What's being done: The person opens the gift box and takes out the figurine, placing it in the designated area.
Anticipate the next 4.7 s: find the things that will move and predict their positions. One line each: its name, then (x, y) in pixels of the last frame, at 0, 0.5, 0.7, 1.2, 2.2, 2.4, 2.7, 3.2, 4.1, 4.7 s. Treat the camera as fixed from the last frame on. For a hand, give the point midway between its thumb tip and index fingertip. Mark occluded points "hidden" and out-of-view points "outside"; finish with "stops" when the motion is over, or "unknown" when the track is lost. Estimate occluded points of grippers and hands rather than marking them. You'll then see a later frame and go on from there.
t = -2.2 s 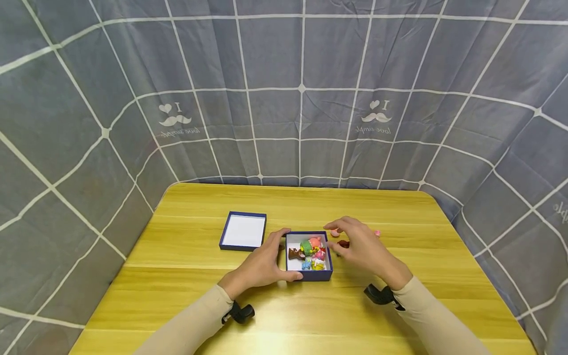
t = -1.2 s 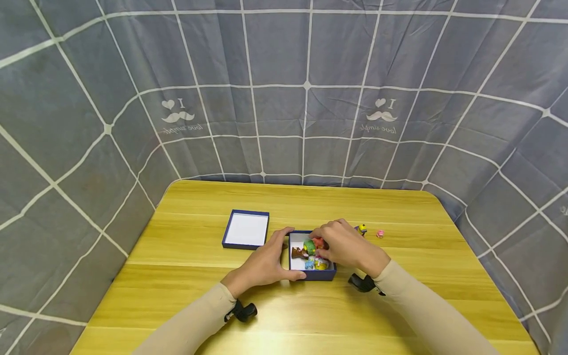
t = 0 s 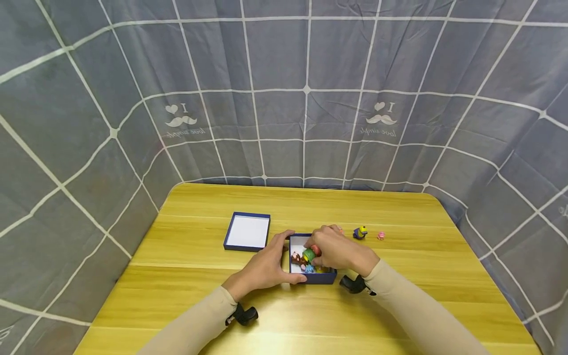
pink pig figurine in green outfit: (311, 253) (312, 254) (312, 256) (310, 256) (305, 248) (306, 245) (309, 243) (315, 245) (330, 247) (340, 247)
right hand: (304, 258) (305, 260) (304, 261) (303, 260) (295, 249) (296, 247) (299, 244) (305, 247) (323, 249) (337, 249)

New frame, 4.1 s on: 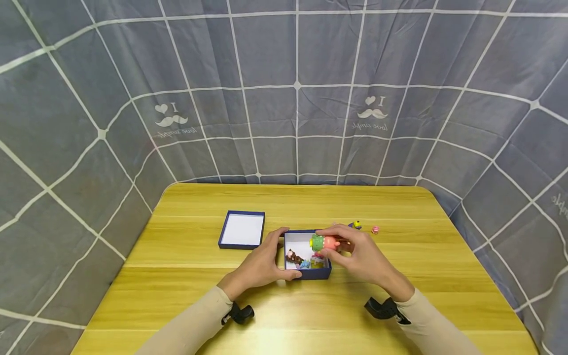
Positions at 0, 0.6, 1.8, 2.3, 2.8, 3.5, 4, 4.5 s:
pink pig figurine in green outfit: (323, 243) (334, 242) (364, 231) (367, 236) (367, 240) (365, 243) (360, 245) (359, 245)
right hand: (316, 245) (330, 244) (363, 232) (366, 235) (365, 239) (362, 242) (356, 243) (352, 244)

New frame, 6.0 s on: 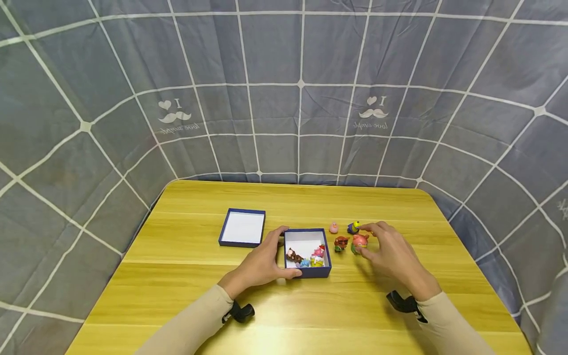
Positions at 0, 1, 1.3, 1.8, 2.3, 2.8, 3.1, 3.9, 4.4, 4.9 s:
brown deer figurine: (295, 256) (295, 256) (295, 256) (295, 256) (295, 256) (295, 256) (295, 256) (293, 255) (293, 252) (295, 245)
right hand: (357, 239) (326, 240) (312, 242) (299, 242) (293, 245) (287, 248) (285, 249) (288, 258) (288, 255) (288, 249)

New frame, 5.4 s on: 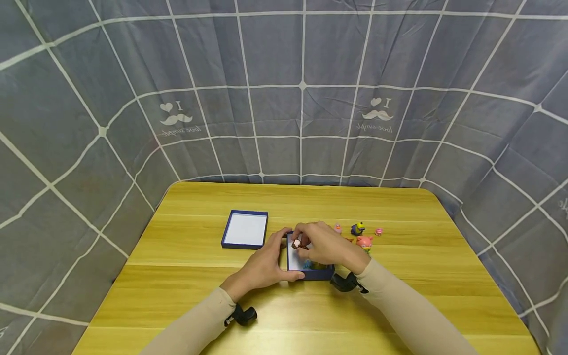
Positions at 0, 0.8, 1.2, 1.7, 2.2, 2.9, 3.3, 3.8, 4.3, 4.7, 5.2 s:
brown deer figurine: (301, 243) (307, 238) (311, 240) (316, 242) (322, 241) (333, 240) (343, 239) (356, 239) (367, 240) (377, 242) (383, 243)
right hand: (293, 248) (298, 241) (303, 243) (308, 245) (313, 244) (324, 241) (334, 238) (349, 238) (358, 240) (367, 241) (373, 242)

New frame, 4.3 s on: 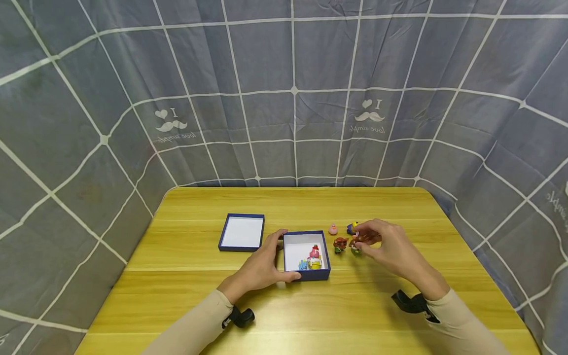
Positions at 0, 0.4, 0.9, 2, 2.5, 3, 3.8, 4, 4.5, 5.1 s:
brown deer figurine: (360, 240) (371, 242) (377, 242) (385, 243) (385, 244) (383, 245) stops
right hand: (352, 240) (361, 240) (367, 242) (376, 242) (377, 243) (377, 245) (374, 244) stops

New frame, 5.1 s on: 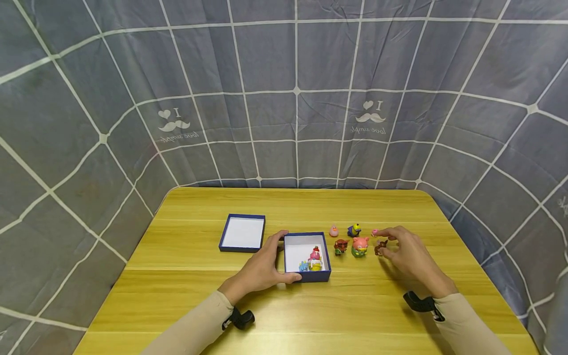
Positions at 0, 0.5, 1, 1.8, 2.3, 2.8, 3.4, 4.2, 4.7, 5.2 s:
right hand: (374, 243) (368, 237) (334, 241) (308, 259) (307, 265) (308, 268) (305, 268) (298, 266) stops

